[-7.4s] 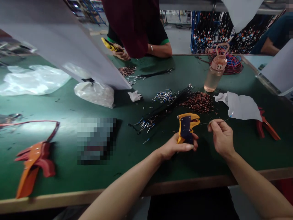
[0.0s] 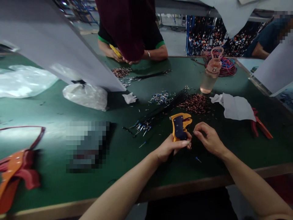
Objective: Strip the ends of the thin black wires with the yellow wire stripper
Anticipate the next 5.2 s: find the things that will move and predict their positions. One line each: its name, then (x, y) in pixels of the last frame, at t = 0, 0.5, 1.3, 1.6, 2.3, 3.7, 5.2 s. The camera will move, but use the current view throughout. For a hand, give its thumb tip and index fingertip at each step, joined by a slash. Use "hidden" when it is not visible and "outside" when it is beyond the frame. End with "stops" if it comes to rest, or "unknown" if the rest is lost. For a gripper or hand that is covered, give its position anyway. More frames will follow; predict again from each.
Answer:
yellow and navy wire stripper: (179, 128) (173, 123) (178, 127) (181, 130) (178, 129) (180, 130) (182, 119)
thin black wire with blue tip: (192, 149) (190, 137) (204, 130) (200, 138) (201, 137) (201, 137) (198, 145)
left hand: (188, 144)/(190, 138) (184, 136)/(186, 130) (187, 146)/(192, 134) (190, 149)/(195, 140) (192, 142)/(186, 147) (191, 147)/(191, 141) (189, 141)/(195, 126)
right hand: (194, 130)/(195, 134) (203, 121)/(202, 113) (200, 130)/(196, 131) (196, 136)/(191, 136) (195, 137)/(190, 139) (196, 136)/(193, 139) (189, 147)/(187, 151)

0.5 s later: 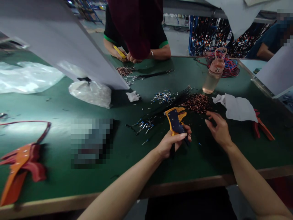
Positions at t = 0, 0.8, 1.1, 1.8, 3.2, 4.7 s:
yellow and navy wire stripper: (175, 122) (180, 126) (183, 129) (181, 127) (182, 129) (185, 118)
thin black wire with blue tip: (192, 136) (206, 129) (202, 137) (203, 137) (203, 136) (199, 144)
left hand: (186, 135)/(188, 129) (189, 145)/(194, 134) (193, 148)/(196, 139) (194, 141)/(188, 146) (193, 146)/(193, 140) (192, 140)/(197, 126)
right hand: (205, 121)/(204, 113) (202, 129)/(198, 130) (198, 136)/(193, 135) (197, 136)/(192, 138) (198, 135)/(195, 138) (191, 146)/(189, 150)

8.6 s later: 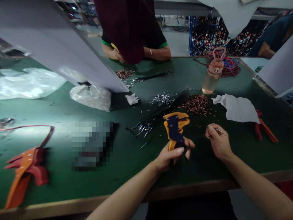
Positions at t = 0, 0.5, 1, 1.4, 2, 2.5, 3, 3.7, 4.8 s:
yellow and navy wire stripper: (174, 130) (171, 126) (184, 135) (184, 136) (182, 133) (170, 124) (180, 129) (186, 132) (173, 126)
thin black wire with blue tip: (213, 129) (197, 141) (195, 154) (194, 155) (194, 159) (190, 144) (209, 135) (203, 142) (204, 134)
left hand: (183, 151)/(187, 146) (178, 148)/(190, 134) (187, 161)/(197, 151) (186, 158)/(192, 154) (186, 154)/(192, 144) (179, 143)/(185, 132) (185, 151)/(193, 139) (188, 151)/(196, 147) (181, 146)/(187, 138)
right hand: (207, 127)/(207, 133) (193, 142)/(190, 140) (195, 141)/(195, 145) (195, 143)/(194, 146) (208, 124)/(207, 129) (190, 147)/(186, 139) (203, 135)/(198, 134) (198, 141)/(192, 141) (201, 134)/(198, 135)

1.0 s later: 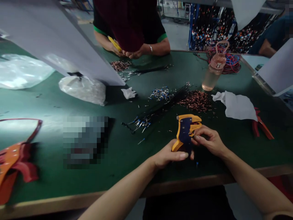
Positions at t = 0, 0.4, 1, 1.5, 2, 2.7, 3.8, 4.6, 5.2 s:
yellow and navy wire stripper: (185, 131) (184, 132) (183, 129) (170, 119) (180, 124) (187, 129) (174, 122) (180, 125) (189, 135)
thin black wire with blue tip: (195, 150) (195, 151) (194, 155) (190, 140) (210, 132) (204, 138) (205, 130) (210, 125) (209, 126)
left hand: (188, 157)/(197, 147) (187, 154)/(192, 150) (187, 150)/(192, 140) (180, 139)/(185, 128) (186, 147)/(193, 135) (189, 147)/(197, 143) (182, 142)/(188, 134) (185, 148)/(194, 136) (189, 159)/(197, 147)
right hand: (195, 137)/(196, 141) (195, 139)/(194, 142) (209, 121)/(207, 125) (190, 143)/(186, 135) (204, 131)/(199, 130) (199, 137)/(193, 137) (202, 130)/(198, 132) (209, 124)/(208, 128) (206, 125)/(206, 129)

